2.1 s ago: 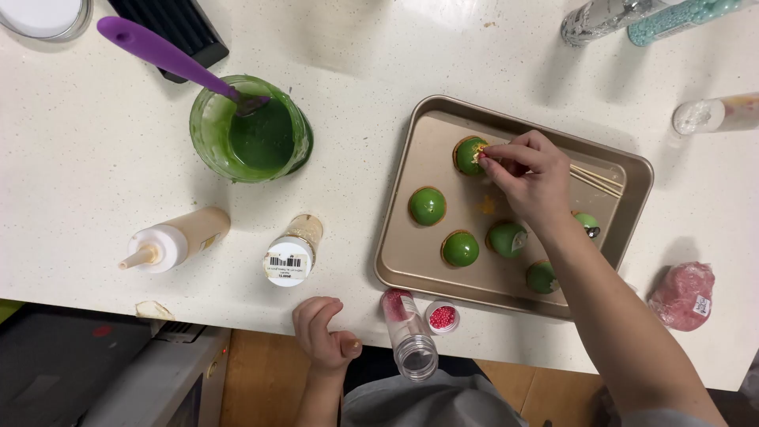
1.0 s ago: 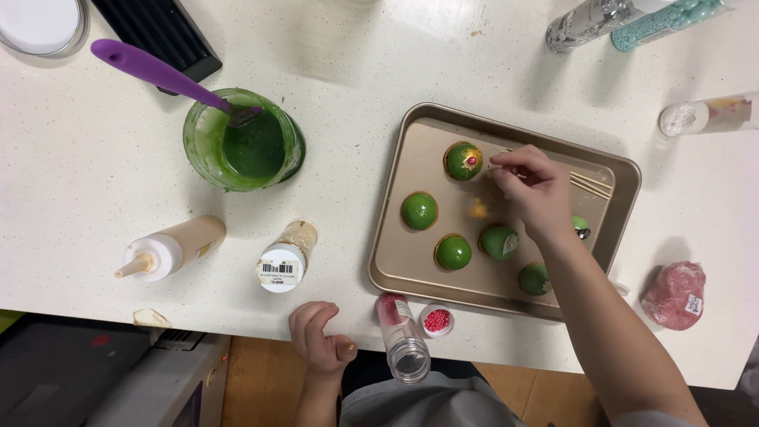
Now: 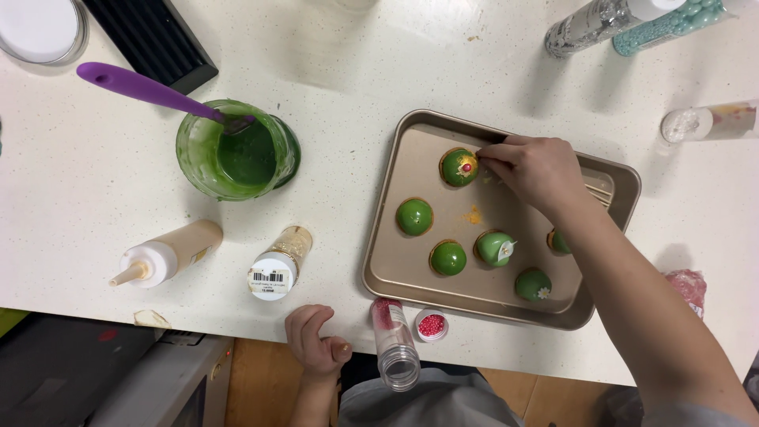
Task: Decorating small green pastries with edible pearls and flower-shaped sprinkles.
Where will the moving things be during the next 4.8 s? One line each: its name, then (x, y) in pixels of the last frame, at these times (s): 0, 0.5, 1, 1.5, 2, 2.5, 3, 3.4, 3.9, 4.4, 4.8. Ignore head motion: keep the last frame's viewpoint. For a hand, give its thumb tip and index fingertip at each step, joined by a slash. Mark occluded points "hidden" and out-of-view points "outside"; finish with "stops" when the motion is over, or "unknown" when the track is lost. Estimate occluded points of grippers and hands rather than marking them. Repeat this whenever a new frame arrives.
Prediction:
clear bottle of pink pearls: (394, 342) (394, 342) (394, 342) (394, 342) (364, 346) (352, 392) (331, 362) (329, 341) (361, 367) (341, 374) (339, 341)
white cap of pink pearl bottle: (432, 325) (432, 325) (432, 325) (432, 325) (432, 325) (432, 325) (432, 325) (417, 312) (396, 423) (386, 425) (379, 385)
left hand: (346, 342)/(328, 310) (346, 345)/(327, 311) (347, 331)/(325, 303) (376, 346)/(336, 313) (377, 341)/(376, 307) (369, 375)/(382, 342) (351, 356)/(358, 315) (342, 338)/(346, 301) (368, 365)/(385, 327) (380, 375)/(392, 344) (383, 357)/(385, 320)
right hand: (488, 164)/(483, 156) (485, 166)/(485, 152) (529, 282)/(525, 285) (499, 344)/(498, 336) (431, 349)/(429, 344) (385, 403)/(386, 394) (448, 317)/(450, 309) (404, 307)/(430, 287) (382, 400)/(407, 359) (380, 407)/(397, 362) (374, 377)/(381, 332)

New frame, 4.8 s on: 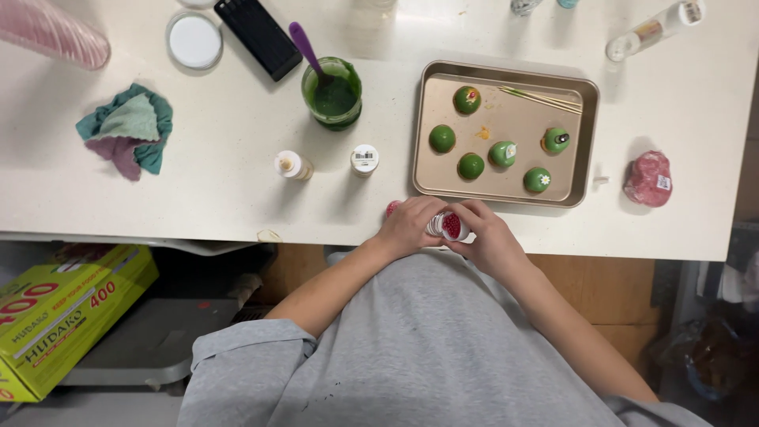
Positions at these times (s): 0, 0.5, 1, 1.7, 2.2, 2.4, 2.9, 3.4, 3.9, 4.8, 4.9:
clear bottle of pink pearls: (417, 217) (404, 214) (399, 216) (408, 217) (414, 217) (412, 218) (416, 217) (425, 211) (470, 212) (635, 158) (668, 143)
white cap of pink pearl bottle: (454, 225) (444, 220) (432, 221) (419, 219) (409, 218) (407, 219) (406, 218) (420, 212) (505, 214) (687, 158) (746, 122)
left hand: (447, 239)/(445, 208) (442, 226)/(438, 204) (439, 223)/(434, 205) (439, 213)/(436, 197) (441, 217)/(436, 196) (442, 219)/(435, 197) (442, 220)/(433, 193) (450, 217)/(439, 185) (492, 236)/(513, 174) (622, 185)/(674, 113) (663, 170)/(682, 85)
right hand: (445, 244)/(446, 207) (435, 242)/(440, 199) (426, 241)/(427, 192) (420, 226)/(409, 186) (419, 234)/(421, 199) (416, 234)/(418, 201) (422, 234)/(414, 200) (424, 227)/(436, 197) (488, 238)/(511, 203) (611, 194)/(622, 178) (628, 182)/(636, 144)

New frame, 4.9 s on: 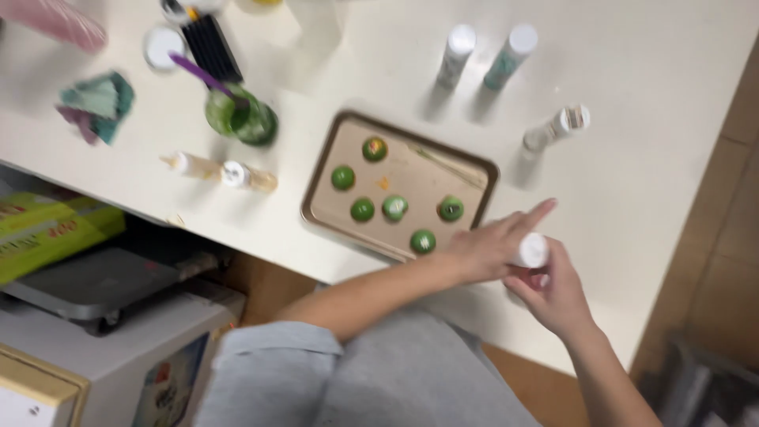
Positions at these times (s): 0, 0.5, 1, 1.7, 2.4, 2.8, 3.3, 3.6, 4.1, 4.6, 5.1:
clear bottle of pink pearls: (508, 250) (573, 201) (572, 189) stops
white cap of pink pearl bottle: (533, 250) (597, 187) (595, 184) (595, 184) (595, 184) hidden hidden hidden hidden hidden hidden
clear bottle of silver leaf: (454, 61) (454, 61) (459, 79) (342, 228) (270, 253) (261, 237) (282, 231) (289, 234) (293, 225) (284, 222) (273, 218)
white cap of silver leaf bottle: (461, 39) (461, 39) (464, 62) (355, 222) (259, 258) (311, 259) (326, 265) stops
piece of silver leaf: hidden hidden hidden hidden hidden hidden hidden hidden (291, 223) (266, 221) (269, 221)
left hand: (532, 278)/(552, 199) (582, 210)/(593, 175) (471, 103)/(437, 59) (350, 246)/(357, 214) (280, 273)/(292, 245) (274, 256)/(274, 226) (294, 249)/(290, 216) (296, 242)/(288, 219) (301, 251)/(290, 201) (251, 225)/(256, 209) (261, 227)/(266, 218)
right hand: (508, 280)/(529, 245) (551, 203)/(562, 196) (618, 257)/(657, 259) (366, 245)/(348, 216) (286, 276)/(257, 261) (296, 275)/(315, 246) (294, 247)/(301, 245) (291, 240)/(296, 238) (295, 227)/(297, 232) (284, 229)/(288, 232) (272, 226)/(276, 219)

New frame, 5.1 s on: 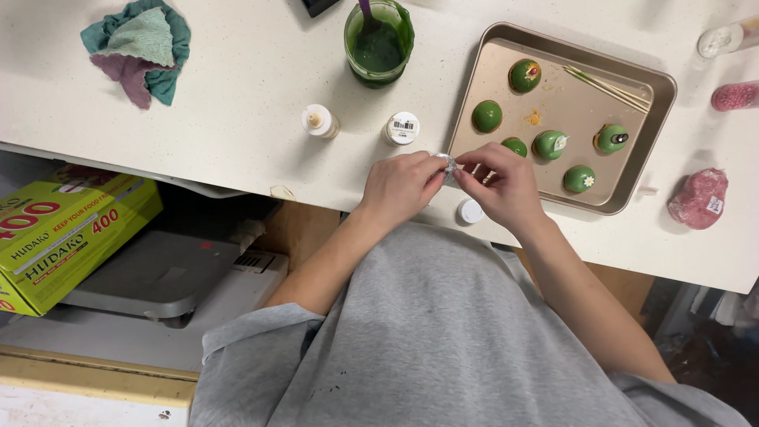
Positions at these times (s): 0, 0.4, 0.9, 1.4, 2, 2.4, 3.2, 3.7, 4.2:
piece of silver leaf: (452, 167) (457, 168) (468, 162) (472, 175) (479, 184) (504, 187) (556, 209) (539, 196) (526, 197)
left hand: (443, 177)/(447, 164) (440, 177)/(441, 166) (443, 173)/(435, 175) (442, 173)/(432, 174) (443, 167)/(440, 153) (470, 216)/(473, 202) (543, 216)/(536, 186) (526, 203)/(517, 177) (489, 193)/(477, 168)
right hand: (457, 174)/(458, 164) (469, 166)/(468, 172) (481, 162)/(479, 166) (484, 175)/(481, 177) (487, 187)/(483, 190) (511, 189)/(509, 193) (565, 213)/(559, 212) (545, 211)/(542, 201) (537, 201)/(533, 201)

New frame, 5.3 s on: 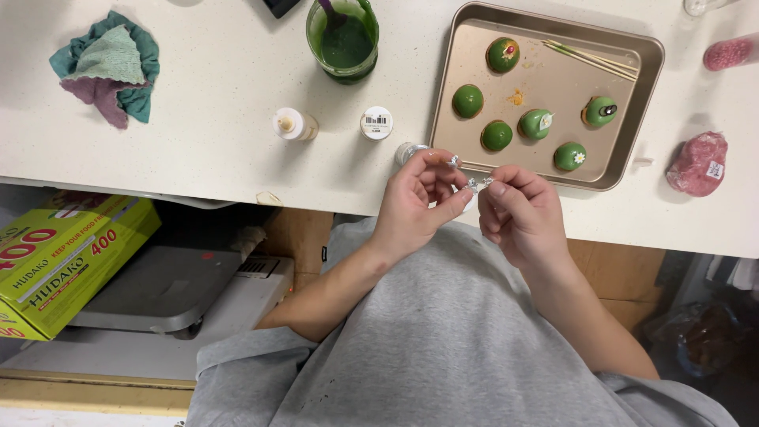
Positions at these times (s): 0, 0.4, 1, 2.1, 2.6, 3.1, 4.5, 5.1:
piece of silver leaf: (482, 183) (479, 117) (462, 106) (454, 101) stops
left hand: (466, 196)/(456, 163) (405, 179)/(391, 150) (410, 178)/(398, 154) (414, 170)/(403, 146) (415, 169)/(404, 146) (433, 169)/(423, 140) (418, 165)/(406, 143) (415, 161)/(404, 138)
right hand: (497, 184)/(494, 184) (484, 119)/(485, 126) (468, 110)/(470, 115) (469, 115)/(464, 107) (481, 116)/(477, 112) (454, 181)/(450, 170) (459, 115)/(462, 118) (459, 115)/(464, 115)

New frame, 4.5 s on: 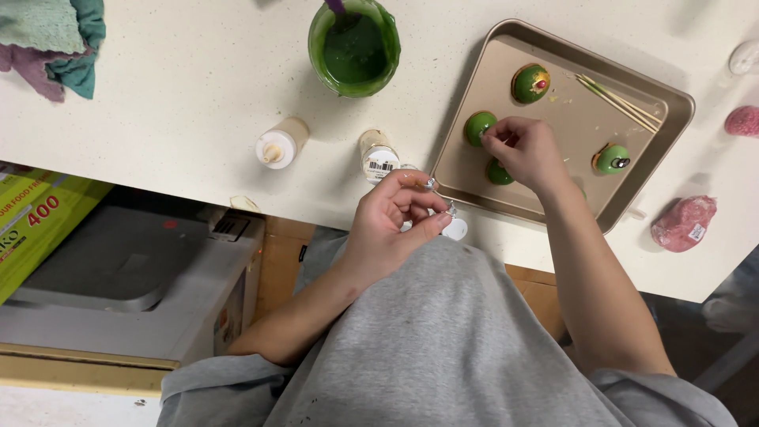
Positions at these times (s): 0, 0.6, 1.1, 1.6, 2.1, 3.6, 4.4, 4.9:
left hand: (443, 219)/(432, 187) (441, 215)/(431, 181) (439, 216)/(430, 181) (439, 215)/(430, 181) (441, 215)/(432, 182) (447, 216)/(438, 180) (453, 213)/(442, 175) (435, 206)/(424, 174)
right hand: (488, 136)/(489, 138) (487, 134)/(492, 132) (491, 131)/(498, 128) (506, 130)/(512, 129) (495, 150)/(490, 129) (467, 214)/(468, 213) (484, 198)/(485, 199) (492, 135)/(492, 137)

